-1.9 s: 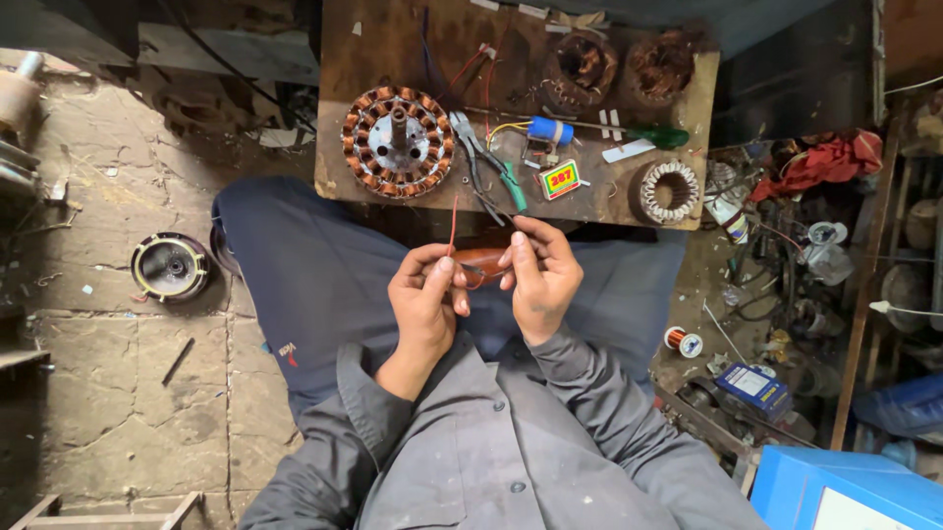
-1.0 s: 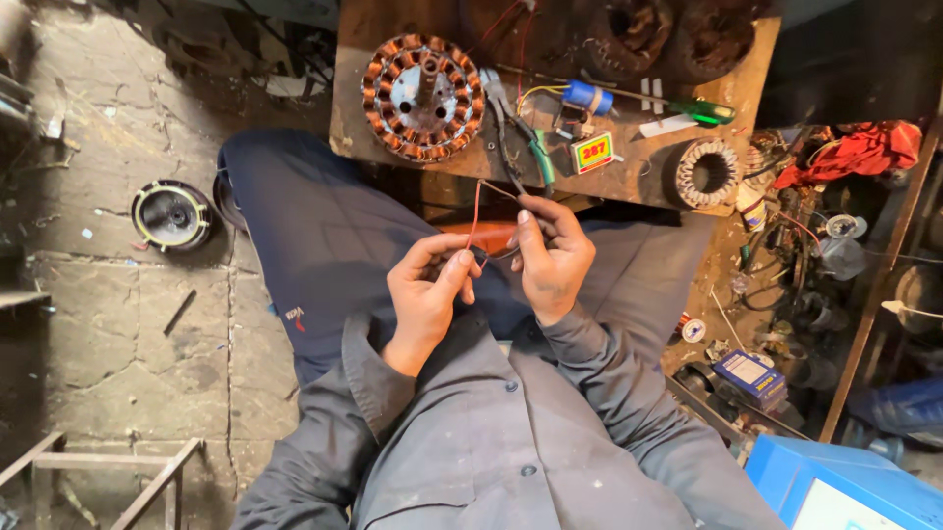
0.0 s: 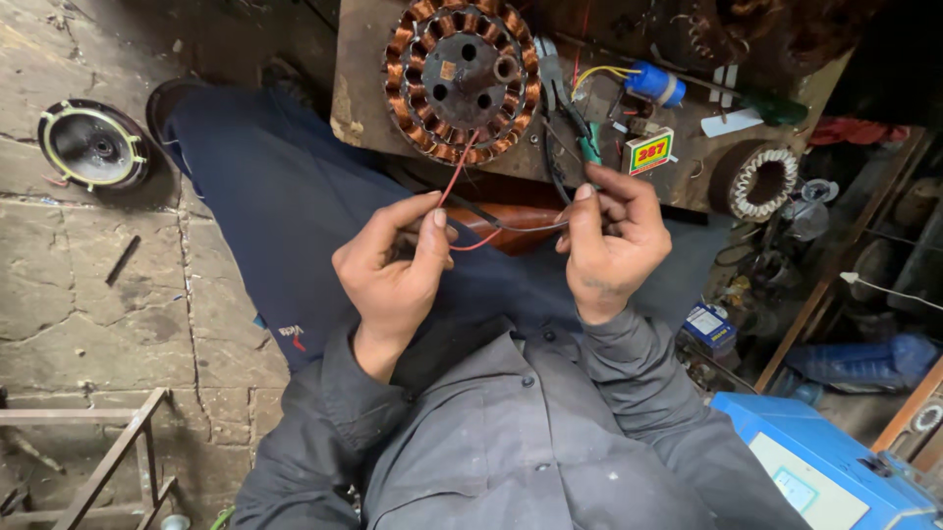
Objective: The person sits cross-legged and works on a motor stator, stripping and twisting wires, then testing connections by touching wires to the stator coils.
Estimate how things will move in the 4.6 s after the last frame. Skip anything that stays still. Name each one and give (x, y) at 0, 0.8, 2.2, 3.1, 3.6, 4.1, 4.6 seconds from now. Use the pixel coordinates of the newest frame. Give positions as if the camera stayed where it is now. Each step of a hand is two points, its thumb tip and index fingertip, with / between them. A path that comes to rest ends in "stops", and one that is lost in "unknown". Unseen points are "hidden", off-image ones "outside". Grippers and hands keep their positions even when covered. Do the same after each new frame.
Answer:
dark grey test lead wire: (576, 156) (561, 172) (547, 159) (545, 164) (543, 161) (539, 160) (536, 156)
left hand: (441, 213)/(437, 196) (447, 209)/(440, 198) (453, 217)/(444, 215) stops
right hand: (582, 193)/(592, 174) (567, 208)/(575, 188) (570, 190)/(574, 172) (567, 189)/(570, 173) (563, 186)/(565, 170) stops

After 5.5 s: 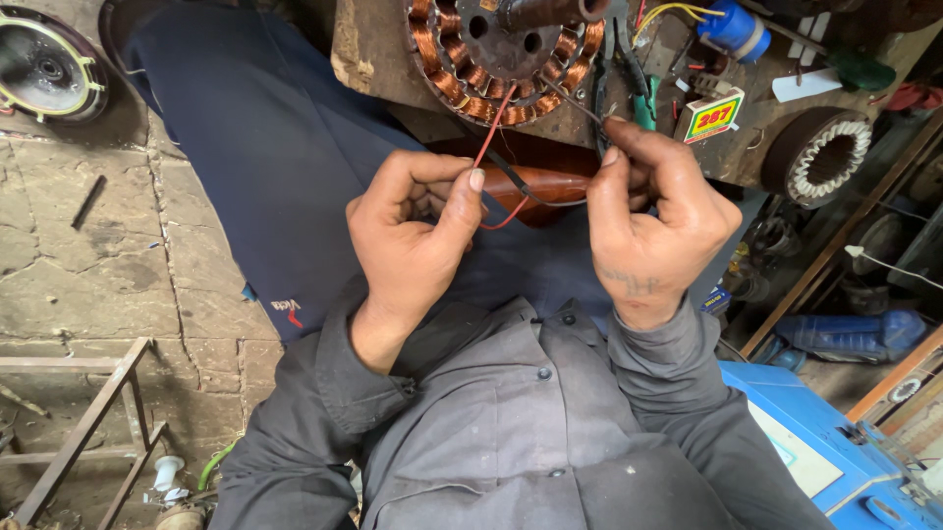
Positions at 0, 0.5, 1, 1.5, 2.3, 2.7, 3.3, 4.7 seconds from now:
red test lead wire: (486, 144) (486, 143) (488, 147) (480, 141) (488, 154) (488, 212) stops
dark grey test lead wire: (589, 112) (607, 102) (587, 58) (592, 68) (618, 72) (590, 180) (588, 157) (590, 162)
left hand: (477, 175)/(464, 171) (477, 179)/(464, 175) (478, 180)/(467, 175) (472, 174)/(461, 173) (480, 187)/(467, 184) (479, 244)/(469, 243) stops
right hand: (615, 151)/(620, 132) (628, 142)/(637, 116) (613, 100)/(617, 80) (614, 108)/(622, 89) (637, 127)/(654, 104) (611, 215)/(625, 197) (602, 193)/(615, 173) (604, 195)/(618, 176)

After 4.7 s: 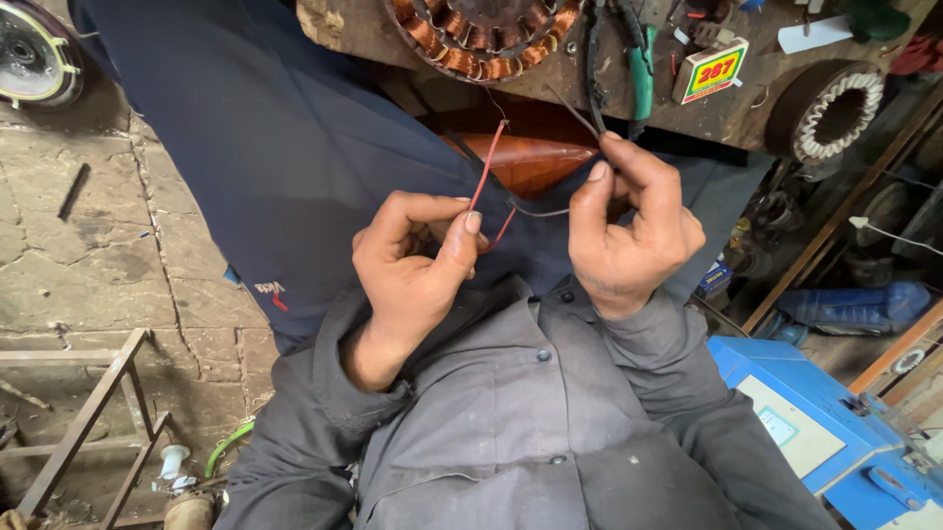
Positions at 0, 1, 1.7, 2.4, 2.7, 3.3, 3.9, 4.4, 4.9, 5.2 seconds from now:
red test lead wire: (482, 180) (486, 180) (487, 181) (487, 183) (486, 184) (455, 179) (457, 117) (477, 134) (471, 126) (471, 126)
dark grey test lead wire: (585, 122) (575, 112) (578, 118) (582, 126) (596, 129) (634, 145) (593, 103) (562, 89) (558, 83) (578, 67)
left hand: (474, 215)/(461, 209) (476, 216)/(463, 211) (477, 217)/(464, 211) (479, 218)/(467, 213) (473, 225)/(461, 216) (448, 229)/(433, 220) (455, 166)/(452, 156) (471, 177)/(464, 166) (467, 172)/(459, 163) (467, 169)/(459, 163)
right hand: (600, 159)/(615, 137) (594, 149)/(606, 125) (596, 156)/(606, 133) (603, 162)/(611, 142) (609, 170)/(627, 143) (648, 193)/(679, 165) (596, 141)/(603, 118) (569, 121)/(578, 100) (566, 117)/(574, 101) (579, 104)/(590, 88)

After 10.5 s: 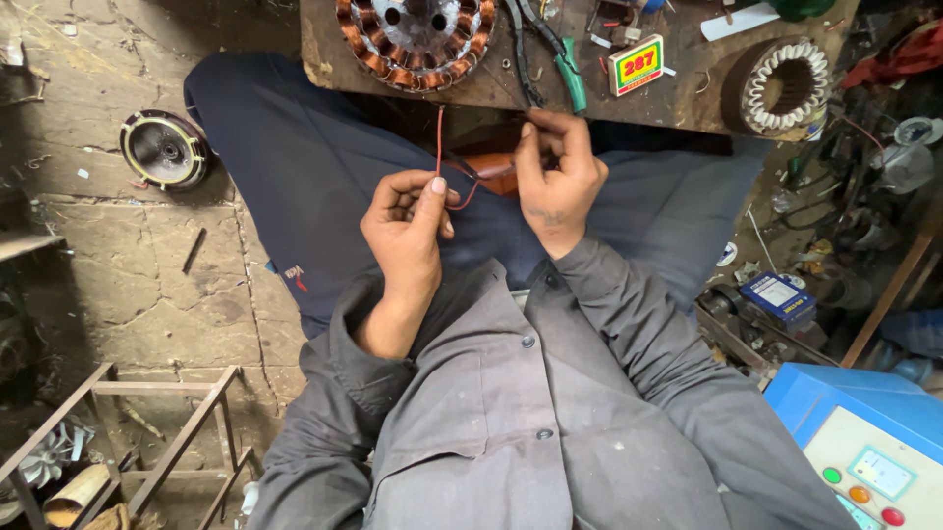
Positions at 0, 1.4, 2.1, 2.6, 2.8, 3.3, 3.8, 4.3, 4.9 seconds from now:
red test lead wire: (439, 152) (423, 163) (424, 142) (441, 138) stops
dark grey test lead wire: (517, 105) hidden hidden (504, 107) (504, 111) (511, 101) (494, 116) (506, 109) (510, 104)
right hand: (528, 128)/(536, 117) (524, 143)/(532, 129) (509, 138)/(518, 121) (515, 129)/(524, 116) (514, 131)/(522, 118) (522, 123)/(531, 111) (509, 138)/(517, 123) (516, 131)/(525, 118) (521, 124)/(531, 111)

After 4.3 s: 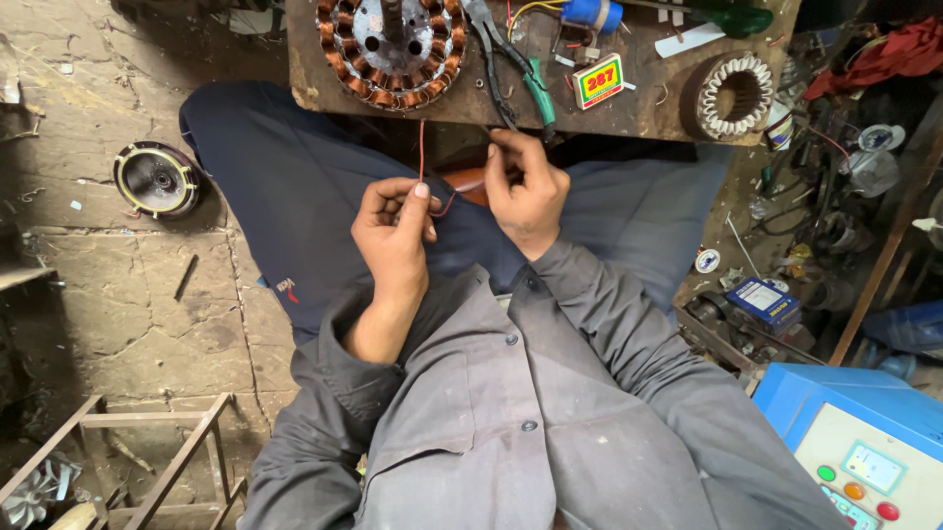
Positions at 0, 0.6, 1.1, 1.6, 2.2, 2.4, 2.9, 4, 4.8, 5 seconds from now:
red test lead wire: (421, 158) (420, 157) (431, 156) (420, 153) (401, 153) (392, 153) (395, 149) (406, 151) (430, 153) (425, 152)
dark grey test lead wire: (482, 125) (486, 121) (485, 120) (482, 120) (481, 117) (481, 117) (480, 118) (497, 113) (480, 133) (480, 133)
left hand: (420, 188)/(417, 187) (420, 187)/(415, 186) (430, 184)/(428, 185) (421, 181)/(418, 180) (402, 182)/(398, 181) (392, 182)/(391, 181) (404, 178)/(399, 175) (414, 180)/(408, 179) (433, 182)/(427, 181) (428, 181)/(423, 179)

